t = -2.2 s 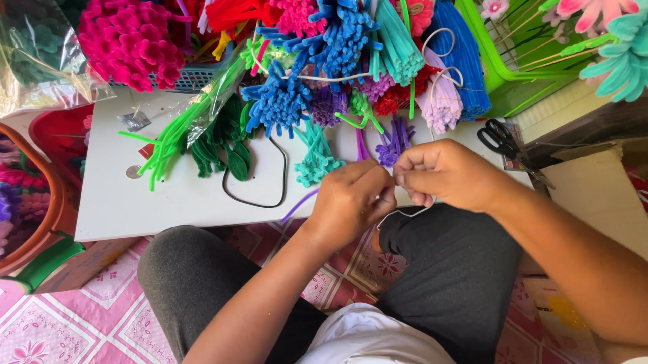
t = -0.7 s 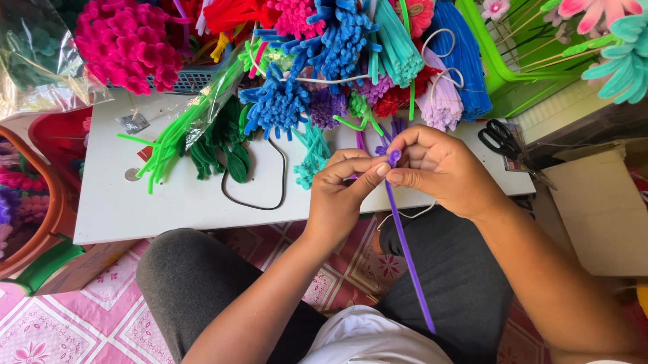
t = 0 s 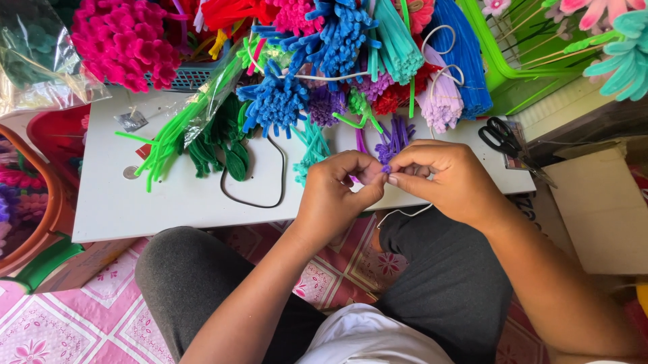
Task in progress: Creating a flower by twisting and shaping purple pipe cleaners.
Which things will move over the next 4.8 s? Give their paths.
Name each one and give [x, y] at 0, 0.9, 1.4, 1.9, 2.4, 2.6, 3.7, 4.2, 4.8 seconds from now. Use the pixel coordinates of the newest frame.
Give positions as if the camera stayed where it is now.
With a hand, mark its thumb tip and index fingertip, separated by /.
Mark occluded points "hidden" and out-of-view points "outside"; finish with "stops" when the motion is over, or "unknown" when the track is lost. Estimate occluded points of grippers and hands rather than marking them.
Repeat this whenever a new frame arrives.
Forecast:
purple pipe cleaner: [386, 171] [392, 170] [361, 235] [403, 188] [391, 186] [392, 204] [418, 207] [417, 204] [406, 201]
left hand: [386, 181]/[378, 174] [388, 177]/[383, 177] [392, 187]/[390, 187] [404, 190]/[399, 191] [389, 193]/[393, 191] [394, 197]/[401, 198] [402, 198]/[404, 190] [403, 206]/[405, 194] [397, 201]/[399, 197]
right hand: [394, 178]/[391, 175] [405, 170]/[399, 162] [402, 181]/[395, 181] [409, 182]/[406, 190] [405, 188]/[393, 189] [398, 193]/[396, 201] [423, 200]/[416, 191] [422, 204]/[417, 192] [409, 197]/[407, 203]

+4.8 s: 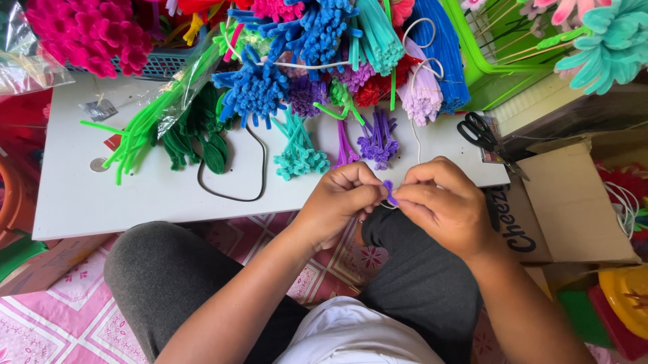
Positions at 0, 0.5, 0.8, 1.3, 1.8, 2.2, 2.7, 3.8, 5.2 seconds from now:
left hand: [381, 194]/[383, 191] [384, 196]/[386, 190] [385, 195]/[382, 193] [388, 192]/[385, 186] [389, 207]/[390, 201] [391, 207]/[388, 203] [394, 203]/[392, 203] [397, 199]/[392, 194] [392, 194]/[386, 187]
right hand: [394, 190]/[391, 196] [397, 187]/[391, 190] [395, 189]/[388, 190] [400, 191]/[395, 183] [396, 196]/[393, 186] [397, 193]/[398, 199] [408, 204]/[403, 204] [408, 190]/[403, 190] [403, 190]/[399, 185]

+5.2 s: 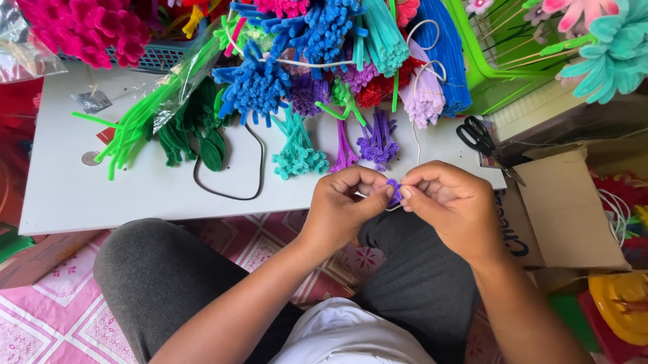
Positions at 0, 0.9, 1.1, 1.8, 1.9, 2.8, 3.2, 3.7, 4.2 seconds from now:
purple pipe cleaner: [394, 192] [391, 200] [397, 200] [401, 209] [404, 210] [388, 198] [376, 190] [380, 187] [389, 190]
left hand: [393, 194]/[387, 187] [386, 201]/[391, 200] [390, 208]/[392, 201] [391, 212]/[397, 209] [394, 215]/[400, 209] [381, 197]/[386, 186] [372, 190]/[373, 179] [377, 186]/[375, 184] [380, 192]/[381, 193]
right hand: [404, 190]/[401, 186] [401, 195]/[397, 194] [403, 192]/[403, 194] [417, 215]/[411, 206] [417, 217]/[415, 207] [400, 196]/[404, 175] [377, 196]/[389, 180] [388, 189]/[390, 177] [398, 185]/[395, 180]

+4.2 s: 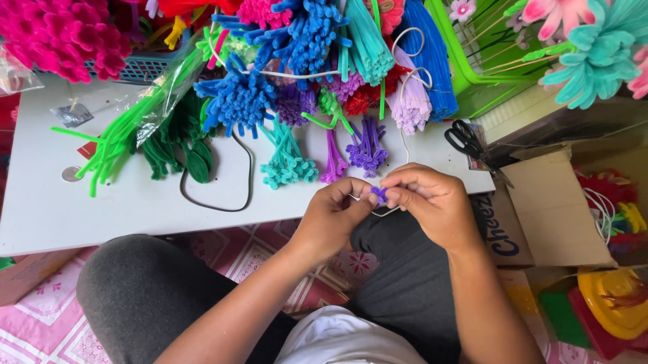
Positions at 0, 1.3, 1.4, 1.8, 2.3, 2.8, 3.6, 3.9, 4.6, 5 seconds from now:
purple pipe cleaner: [380, 194] [382, 201] [383, 201] [387, 205] [387, 193] [387, 206] [366, 180] [356, 175] [352, 159] [358, 156]
left hand: [372, 196]/[372, 197] [378, 203]/[380, 205] [374, 202]/[377, 205] [385, 208]/[389, 208] [381, 199]/[383, 194] [378, 217]/[381, 204] [365, 189]/[358, 193] [355, 184]/[349, 190] [351, 159]/[343, 174] [355, 160]/[346, 173]
right hand: [388, 189]/[386, 184] [401, 201]/[396, 190] [401, 204]/[397, 188] [393, 203]/[393, 203] [405, 194]/[394, 189] [391, 196]/[385, 194] [373, 186]/[369, 180] [361, 180]/[359, 176] [354, 169]/[358, 152] [359, 162]/[356, 160]

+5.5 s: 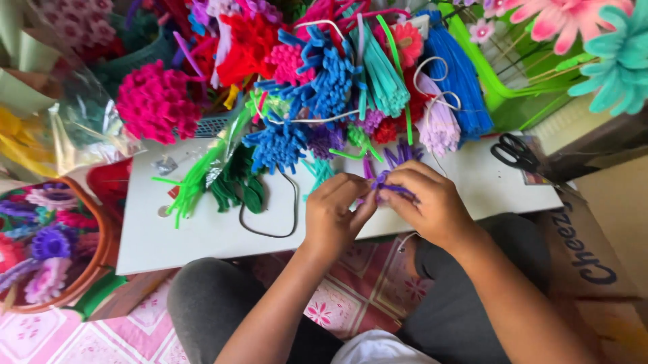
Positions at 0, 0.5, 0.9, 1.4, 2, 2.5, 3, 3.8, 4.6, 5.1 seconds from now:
left hand: [375, 187]/[369, 195] [381, 179]/[377, 194] [373, 192]/[366, 166] [373, 195]/[372, 186] [373, 194]/[372, 176] [378, 198]/[380, 182] [379, 198]/[380, 184] [379, 202]/[384, 189] [388, 200]/[383, 178] [380, 200]/[385, 190]
right hand: [381, 199]/[383, 188] [386, 191]/[376, 197] [385, 181]/[378, 184] [385, 186]/[378, 184] [389, 182]/[382, 172] [385, 185]/[388, 182] [384, 181]/[390, 183] [385, 188]/[392, 190] [391, 184]/[393, 186] [386, 189]/[396, 193]

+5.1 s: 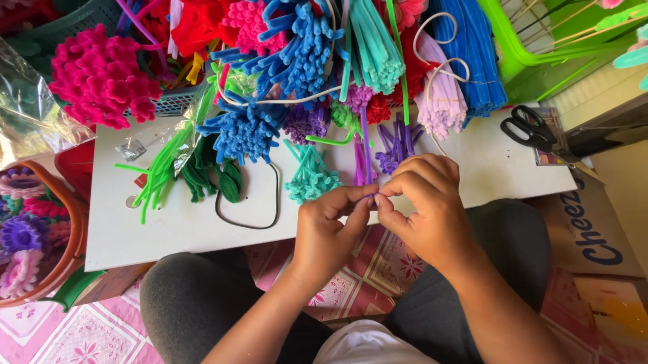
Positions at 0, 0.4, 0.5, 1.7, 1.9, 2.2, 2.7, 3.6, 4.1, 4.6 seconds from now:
purple pipe cleaner: [371, 188] [373, 183] [371, 188] [378, 190] [381, 193] [382, 202] [397, 202] [378, 205] [386, 196] [376, 198]
left hand: [369, 202]/[376, 190] [368, 200]/[372, 181] [368, 197]/[369, 176] [378, 206]/[374, 178] [386, 219]/[378, 185] [385, 217]/[389, 198] [396, 217]/[402, 196] [382, 210]/[382, 199] [381, 200]/[384, 181] [374, 195]/[365, 205]
right hand: [376, 191]/[385, 197] [379, 184]/[383, 191] [383, 181]/[384, 184] [392, 186]/[389, 188] [393, 193]/[391, 192] [395, 211]/[400, 204] [408, 202]/[414, 197] [393, 197]/[388, 202] [389, 193]/[377, 188] [382, 200]/[378, 208]

